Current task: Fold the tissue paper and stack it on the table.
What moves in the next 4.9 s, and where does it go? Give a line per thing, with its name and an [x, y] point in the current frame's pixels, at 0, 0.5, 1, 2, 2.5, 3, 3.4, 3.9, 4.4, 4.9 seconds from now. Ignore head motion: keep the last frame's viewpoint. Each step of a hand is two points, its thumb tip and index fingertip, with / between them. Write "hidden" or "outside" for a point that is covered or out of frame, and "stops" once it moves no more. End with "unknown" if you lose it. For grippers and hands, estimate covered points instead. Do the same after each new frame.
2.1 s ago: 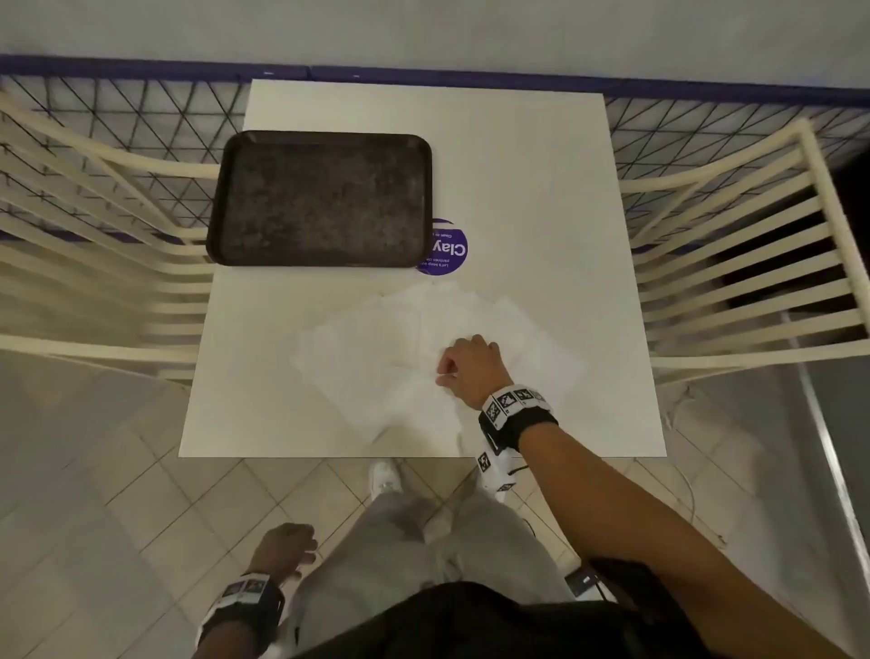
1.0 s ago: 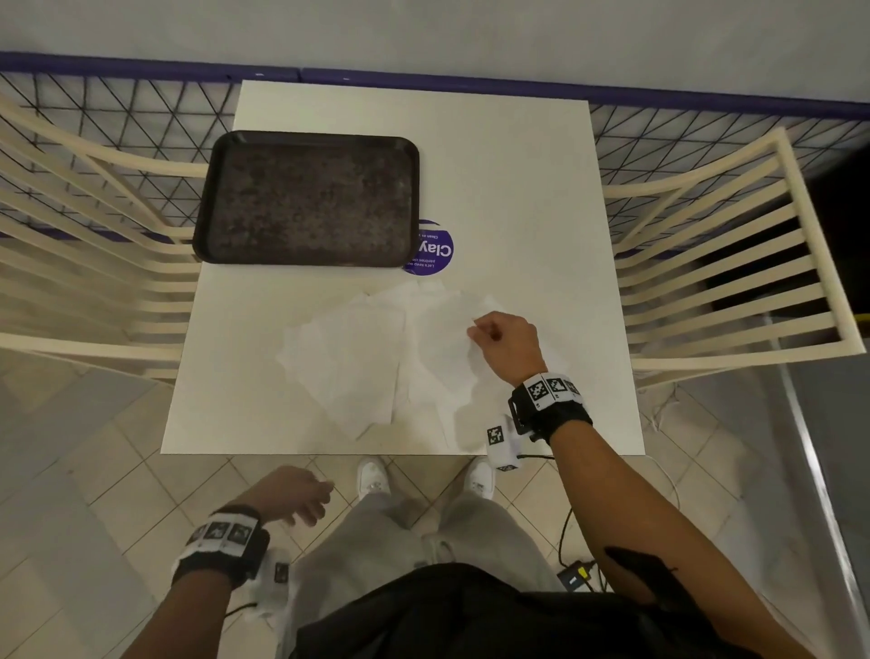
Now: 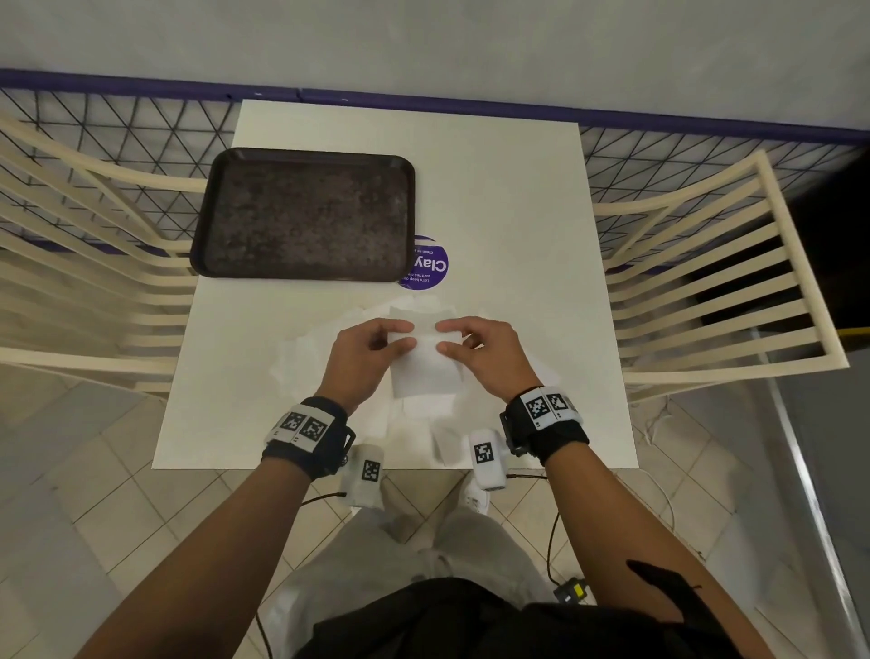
white tissue sheet: [424, 356] [418, 357] [417, 357] [473, 278] [482, 281] stops
white tissue sheet: hidden hidden hidden hidden hidden [431, 367] [434, 363] [451, 338] [442, 358] [432, 364]
left hand: [410, 340]/[412, 329] [401, 333]/[403, 330] [384, 321]/[391, 325] [398, 347]/[404, 350] [398, 361]/[407, 364] [400, 372]/[407, 372] [397, 371]/[400, 366] [427, 347]/[417, 333] [423, 341]/[425, 334] [424, 339]/[426, 339]
right hand: [440, 344]/[439, 326] [431, 335]/[433, 324] [447, 324]/[440, 326] [494, 282]/[499, 293] [500, 280]/[513, 277] [443, 362]/[456, 361] [464, 353]/[469, 354] [478, 335]/[483, 335] [461, 341]/[462, 332] [434, 341]/[439, 338]

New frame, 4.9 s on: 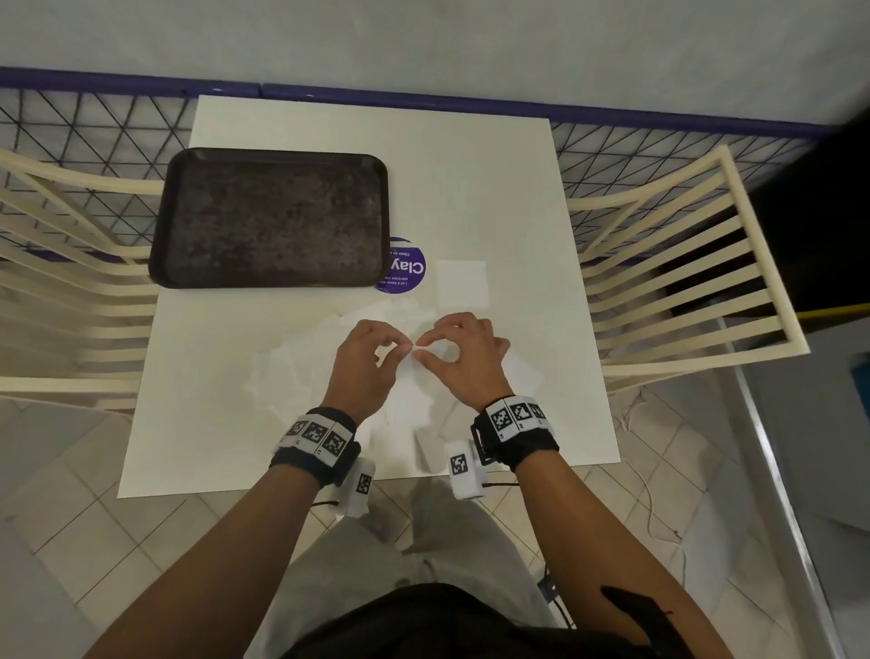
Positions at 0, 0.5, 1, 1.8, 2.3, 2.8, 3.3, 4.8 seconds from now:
white tissue sheet: [415, 372] [413, 362] [413, 340] [461, 278] stops
left hand: [405, 347]/[407, 347] [377, 328]/[382, 328] [377, 318]/[378, 315] [387, 363]/[393, 367] [417, 352]/[410, 355] [416, 347]/[411, 349] [412, 328]/[405, 311] [399, 324]/[399, 318]
right hand: [416, 350]/[421, 345] [443, 332]/[438, 335] [444, 335]/[444, 335] [486, 276]/[493, 275] [479, 361]/[475, 365] [475, 375]/[471, 363] [454, 347]/[456, 329] [454, 331]/[451, 326]

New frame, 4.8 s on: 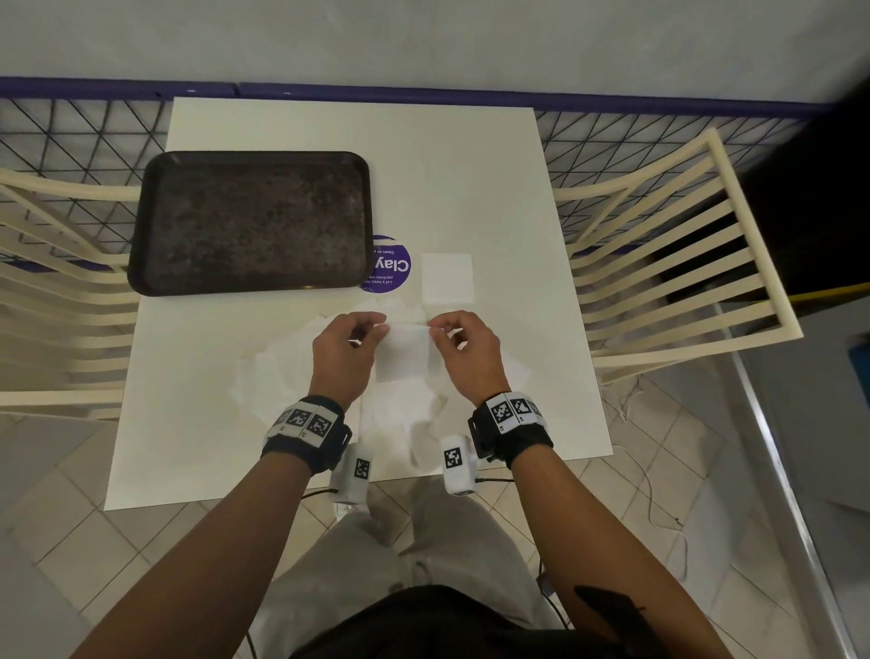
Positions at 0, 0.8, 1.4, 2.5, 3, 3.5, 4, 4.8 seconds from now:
white tissue sheet: [404, 352] [397, 361] [399, 348] [449, 274] stops
white tissue sheet: hidden hidden hidden [411, 373] [411, 373] [404, 371] [407, 334] [404, 325]
left hand: [381, 325]/[381, 318] [384, 324]/[389, 326] [365, 313]/[372, 316] [372, 357]/[378, 361] [376, 364]/[373, 363] [370, 352]/[370, 355] [365, 331]/[364, 334] [384, 331]/[376, 334]
right hand: [437, 330]/[434, 325] [400, 322]/[399, 329] [421, 322]/[427, 324] [456, 301]/[453, 298] [434, 343]/[438, 341] [436, 328]/[438, 328] [436, 316]/[436, 314] [433, 316]/[436, 313]

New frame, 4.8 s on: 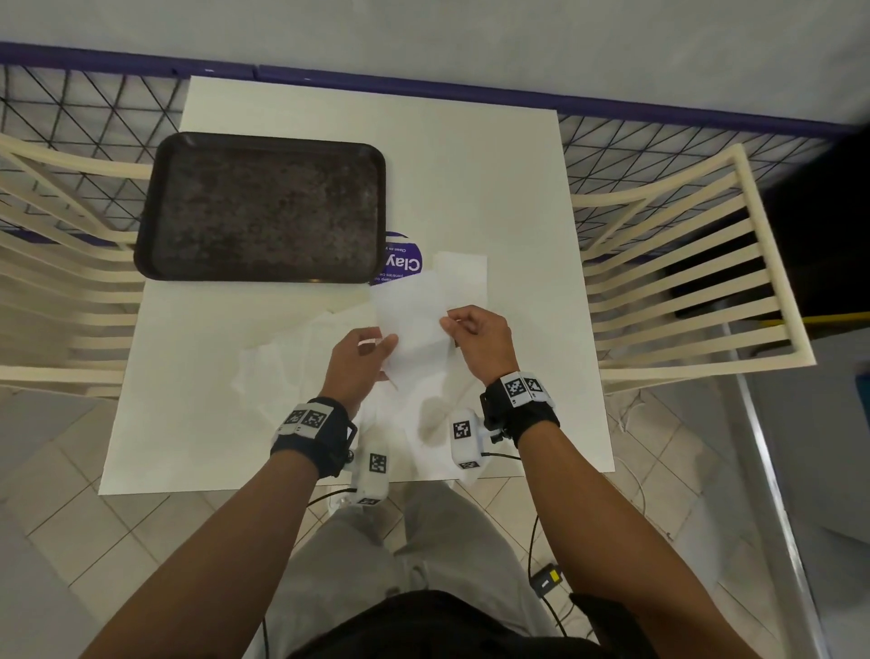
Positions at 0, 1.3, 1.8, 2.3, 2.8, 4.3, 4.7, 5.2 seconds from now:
white tissue sheet: [412, 326] [422, 337] [409, 337] [407, 349] [405, 346] [459, 278] stops
left hand: [392, 333]/[383, 334] [378, 306]/[383, 310] [388, 325]/[386, 307] [380, 324]/[384, 322] [376, 323]/[382, 325] [371, 344]/[375, 350] [384, 353]/[379, 359] [378, 348]/[380, 345]
right hand: [443, 320]/[446, 317] [451, 307]/[450, 309] [431, 332]/[438, 294] [432, 325]/[432, 321] [423, 316]/[421, 325] [463, 300]/[466, 300] [432, 349]/[436, 355] [433, 351]/[437, 343]

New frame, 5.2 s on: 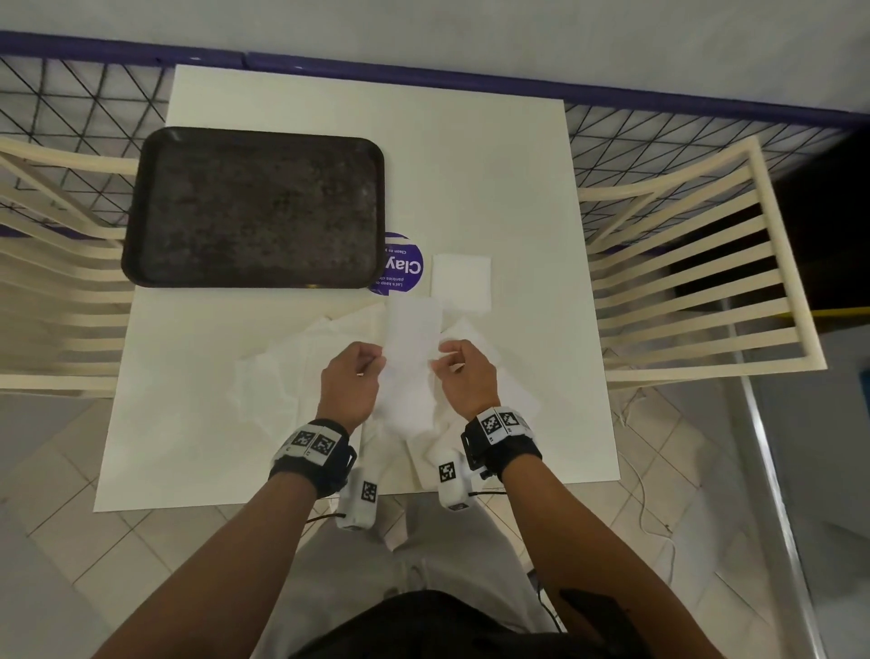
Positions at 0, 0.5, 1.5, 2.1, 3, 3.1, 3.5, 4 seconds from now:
white tissue sheet: [411, 361] [406, 359] [405, 389] [401, 393] [455, 285] stops
left hand: [379, 359]/[381, 355] [380, 351]/[368, 328] [385, 367]/[385, 363] [368, 358]/[373, 359] [378, 359]/[387, 362] [378, 366]/[387, 369] [378, 376]/[389, 377] [378, 394]/[389, 392]
right hand: [435, 360]/[439, 351] [424, 365]/[427, 339] [418, 367]/[419, 360] [433, 360]/[427, 362] [476, 293]/[479, 294] [480, 285]/[484, 283] [471, 309]/[468, 304] [437, 355]/[441, 358]

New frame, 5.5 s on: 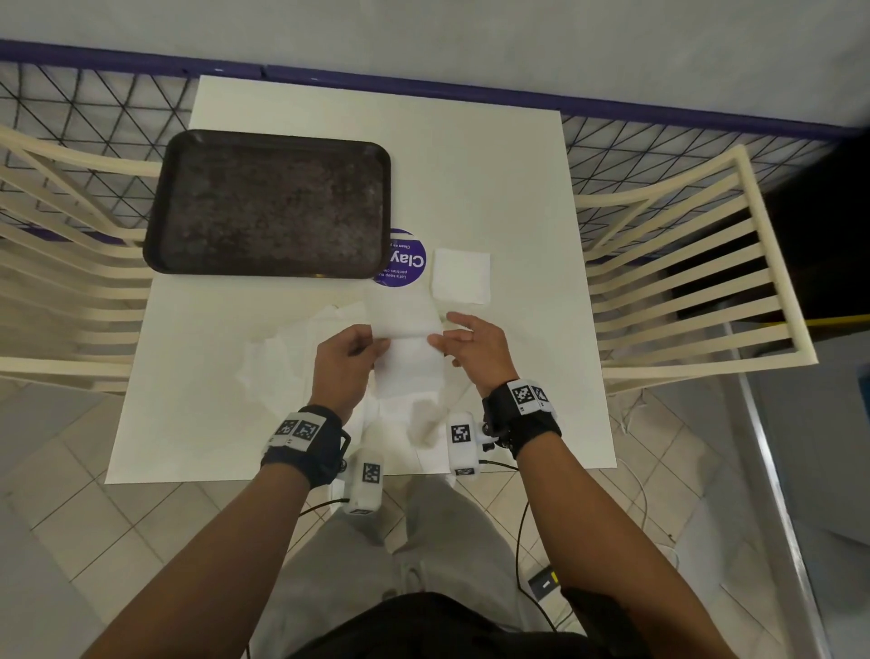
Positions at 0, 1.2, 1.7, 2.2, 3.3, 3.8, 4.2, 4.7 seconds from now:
white tissue sheet: [406, 340] [398, 368] [396, 372] [396, 363] [462, 272] stops
white tissue sheet: hidden hidden hidden hidden [423, 368] [419, 374] [418, 350] [415, 329]
left hand: [382, 343]/[386, 338] [382, 341]/[389, 340] [362, 334]/[369, 334] [359, 329]/[362, 327] [393, 361]/[382, 355] [385, 367]/[380, 357] [382, 345]/[371, 335] [405, 338]/[404, 342]
right hand: [432, 337]/[446, 318] [394, 342]/[400, 341] [422, 343]/[420, 346] [409, 374]/[427, 380] [465, 314]/[464, 307] [444, 355]/[448, 348] [447, 334]/[448, 331] [441, 306]/[445, 304]

